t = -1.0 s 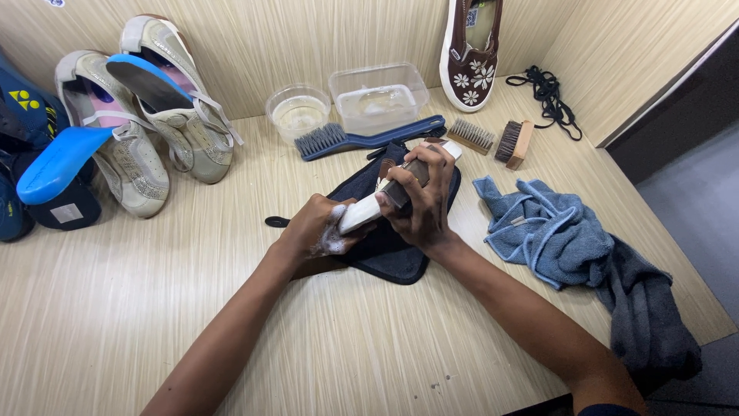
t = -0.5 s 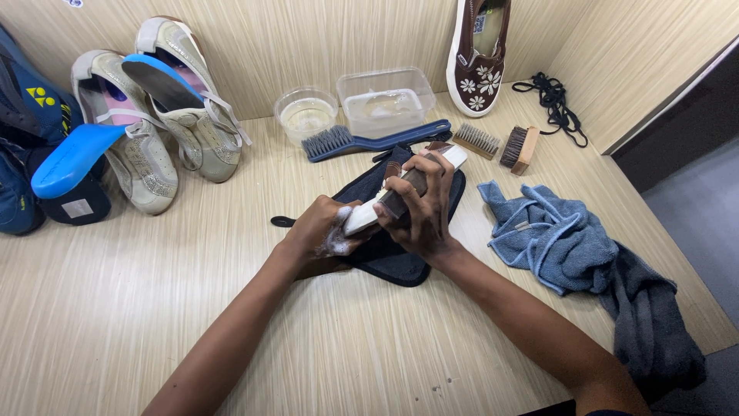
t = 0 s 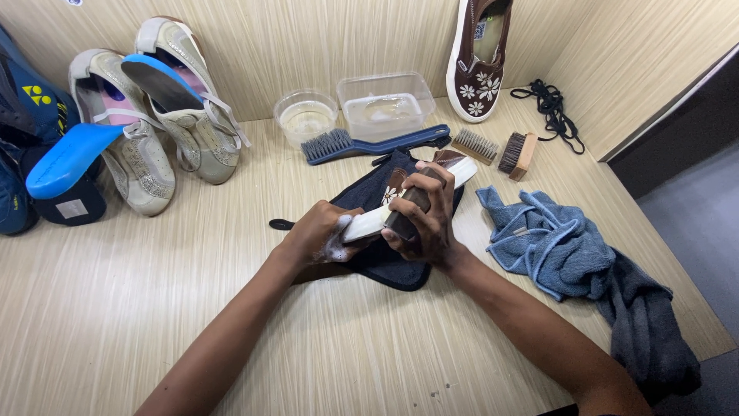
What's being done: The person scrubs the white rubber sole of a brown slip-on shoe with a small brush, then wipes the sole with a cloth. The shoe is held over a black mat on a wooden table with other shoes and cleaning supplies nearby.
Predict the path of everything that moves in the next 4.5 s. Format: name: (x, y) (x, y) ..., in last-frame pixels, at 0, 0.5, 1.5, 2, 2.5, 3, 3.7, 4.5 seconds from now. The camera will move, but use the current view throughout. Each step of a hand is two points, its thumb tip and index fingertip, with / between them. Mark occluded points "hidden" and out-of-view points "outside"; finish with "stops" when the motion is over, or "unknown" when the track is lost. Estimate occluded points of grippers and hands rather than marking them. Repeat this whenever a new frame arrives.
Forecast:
brown floral slip-on shoe: (400, 201) (400, 199) (400, 199) (376, 161) (407, 177) (398, 185) (412, 183) (388, 188)
small dark brush with pale yellow bristles: (406, 211) (410, 203) (437, 171) (465, 156) (480, 170) stops
light blue microfiber cloth: (546, 243) (546, 243) (546, 243) (546, 243) (539, 242) (481, 208) (437, 228) (446, 219)
left hand: (365, 248)/(361, 231) (366, 249)/(362, 233) (360, 245)/(364, 220) (341, 203)/(332, 180) (367, 219)/(363, 199) (356, 231)/(363, 205) (360, 235)/(364, 216) (344, 228)/(350, 205)
right hand: (385, 227)/(396, 202) (389, 222)/(398, 198) (436, 172)/(438, 164) (500, 138)/(481, 151) (501, 233)/(525, 202) (472, 127)/(481, 103) (343, 242)/(336, 223) (471, 168)/(463, 150)

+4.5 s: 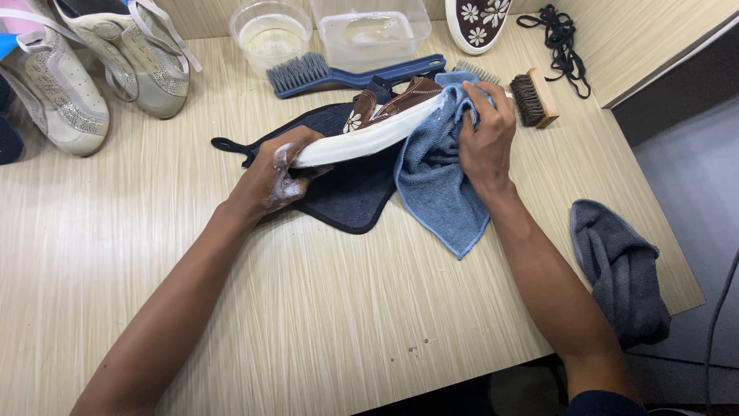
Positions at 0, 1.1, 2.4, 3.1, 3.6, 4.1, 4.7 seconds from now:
brown floral slip-on shoe: (372, 127) (385, 124) (370, 141) (355, 119) (352, 122) (366, 129) (343, 111)
light blue microfiber cloth: (441, 168) (415, 185) (436, 163) (436, 157) (414, 149) (394, 158) (404, 150)
left hand: (320, 173)/(327, 146) (326, 172)/(309, 174) (317, 173)/(337, 154) (317, 163)/(309, 152) (329, 171)/(313, 144) (354, 170)/(339, 138) (312, 145)/(296, 118)
right hand: (469, 107)/(461, 85) (323, 206)/(298, 191) (394, 155)/(367, 149) (388, 154)/(366, 146) (439, 140)/(429, 84) (435, 131)/(429, 88) (446, 147)/(426, 99)

